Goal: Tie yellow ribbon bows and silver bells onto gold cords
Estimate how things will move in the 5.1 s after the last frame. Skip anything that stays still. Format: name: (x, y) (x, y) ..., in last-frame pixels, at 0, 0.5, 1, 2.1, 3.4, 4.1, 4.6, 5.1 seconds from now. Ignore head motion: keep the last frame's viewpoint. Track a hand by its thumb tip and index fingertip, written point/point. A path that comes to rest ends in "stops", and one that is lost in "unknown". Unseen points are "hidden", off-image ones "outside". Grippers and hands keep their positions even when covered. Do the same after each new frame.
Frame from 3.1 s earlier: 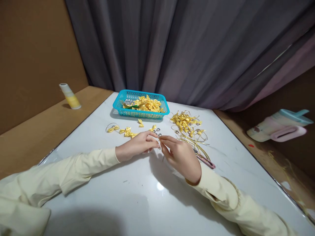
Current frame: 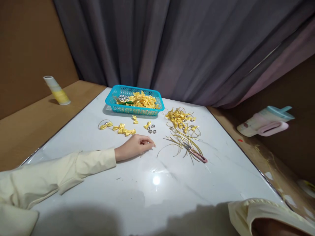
left hand: (155, 146)/(155, 148) (155, 146)/(155, 149) (156, 147)/(156, 149) (153, 139)/(156, 133) (154, 139)/(159, 140) (156, 148)/(156, 150) (155, 140)/(153, 145) (155, 140)/(153, 143)

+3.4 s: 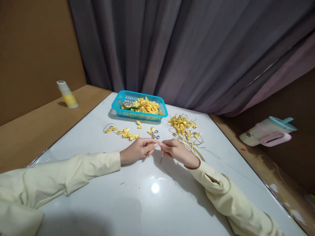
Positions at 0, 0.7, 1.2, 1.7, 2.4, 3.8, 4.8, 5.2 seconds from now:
thin cord with needle: (159, 144) (160, 151) (158, 148) (158, 148) (157, 148) (155, 139) (158, 142) (156, 143)
left hand: (158, 145)/(163, 146) (160, 154)/(160, 156) (159, 146)/(158, 151) (160, 146)/(158, 149) (157, 144)/(157, 148) (158, 141)/(153, 144) (155, 148)/(160, 140) (155, 148)/(159, 141)
right hand: (158, 143)/(163, 155) (155, 148)/(166, 160) (154, 153)/(154, 157) (156, 154)/(157, 156) (154, 149)/(162, 156) (161, 145)/(153, 144) (161, 147)/(156, 150) (160, 148)/(156, 152)

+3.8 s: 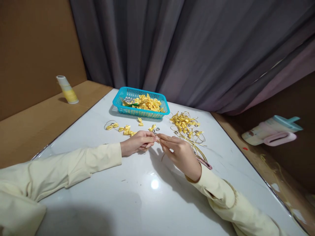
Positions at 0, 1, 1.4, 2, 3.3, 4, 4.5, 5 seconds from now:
thin cord with needle: (157, 136) (160, 139) (158, 140) (158, 142) (158, 147) (160, 148) (160, 143) (161, 143)
left hand: (160, 138)/(155, 142) (157, 145)/(162, 137) (157, 145)/(160, 139) (155, 147)/(157, 145) (156, 145)/(157, 147) (160, 146)/(158, 150) (159, 143)/(159, 146) (159, 142)/(159, 146)
right hand: (163, 143)/(155, 142) (163, 145)/(158, 148) (162, 146)/(157, 150) (162, 146)/(157, 151) (161, 147)/(158, 153) (161, 148)/(162, 153) (163, 145)/(163, 143) (163, 144)/(160, 145)

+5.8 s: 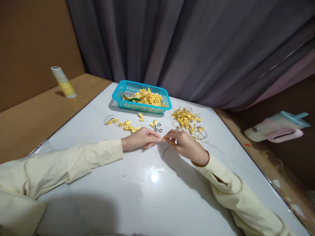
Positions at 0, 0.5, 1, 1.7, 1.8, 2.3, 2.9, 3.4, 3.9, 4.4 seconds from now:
thin cord with needle: (163, 139) (164, 140) (163, 142) (166, 145) (166, 146) (165, 147) (163, 146) (165, 150) (162, 146) (159, 142)
left hand: (163, 140)/(164, 143) (163, 140)/(163, 143) (163, 141)/(162, 145) (163, 141)/(162, 145) (163, 142)/(162, 146) (162, 143)/(162, 146) (163, 139)/(162, 142) (163, 145)/(163, 148) (161, 168)/(158, 171) (163, 181)/(160, 182)
right hand: (168, 140)/(162, 142) (172, 144)/(165, 140) (167, 144)/(162, 148) (170, 146)/(167, 150) (170, 147)/(168, 151) (172, 150)/(167, 150) (165, 150)/(162, 154) (172, 161)/(165, 163) unknown

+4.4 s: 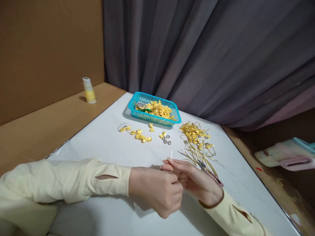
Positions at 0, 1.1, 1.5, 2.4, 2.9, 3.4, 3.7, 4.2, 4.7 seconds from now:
yellow ribbon bow: (162, 135) (170, 132) (167, 152) (173, 166) (174, 167) (175, 165) (175, 167) (175, 167) (182, 162)
thin cord with needle: (171, 156) (183, 158) (175, 174) (177, 170) (177, 174) (175, 171) (176, 172) (176, 172) (175, 167)
left hand: (175, 197)/(170, 198) (174, 136)/(170, 135) (173, 154)/(170, 145) (179, 159)/(171, 160) (180, 161)/(170, 162) (175, 163)/(172, 165) (178, 166)/(173, 172) (177, 166)/(172, 173) (173, 164)/(162, 162)
right hand: (167, 159)/(165, 164) (183, 158)/(180, 158) (177, 175)/(173, 178) (179, 170)/(173, 173) (182, 175)/(177, 179) (180, 177)/(175, 178) (180, 179)/(174, 180) (182, 178)/(177, 179) (188, 173)/(182, 175)

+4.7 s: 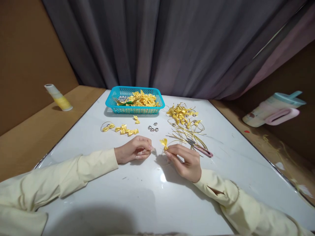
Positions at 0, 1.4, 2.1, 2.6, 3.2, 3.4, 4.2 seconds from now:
yellow ribbon bow: (164, 144) (154, 165) (153, 161) (159, 154) (159, 152) (159, 149) (160, 148)
left hand: (154, 149)/(144, 150) (159, 154)/(156, 153) (159, 156)/(160, 153) (155, 147)/(154, 147) (161, 148)/(152, 159) (159, 150)/(154, 157) (158, 150)/(157, 152)
right hand: (170, 153)/(165, 156) (167, 170)/(159, 165) (167, 162)/(158, 159) (162, 156)/(163, 159) (162, 154)/(163, 161) stops

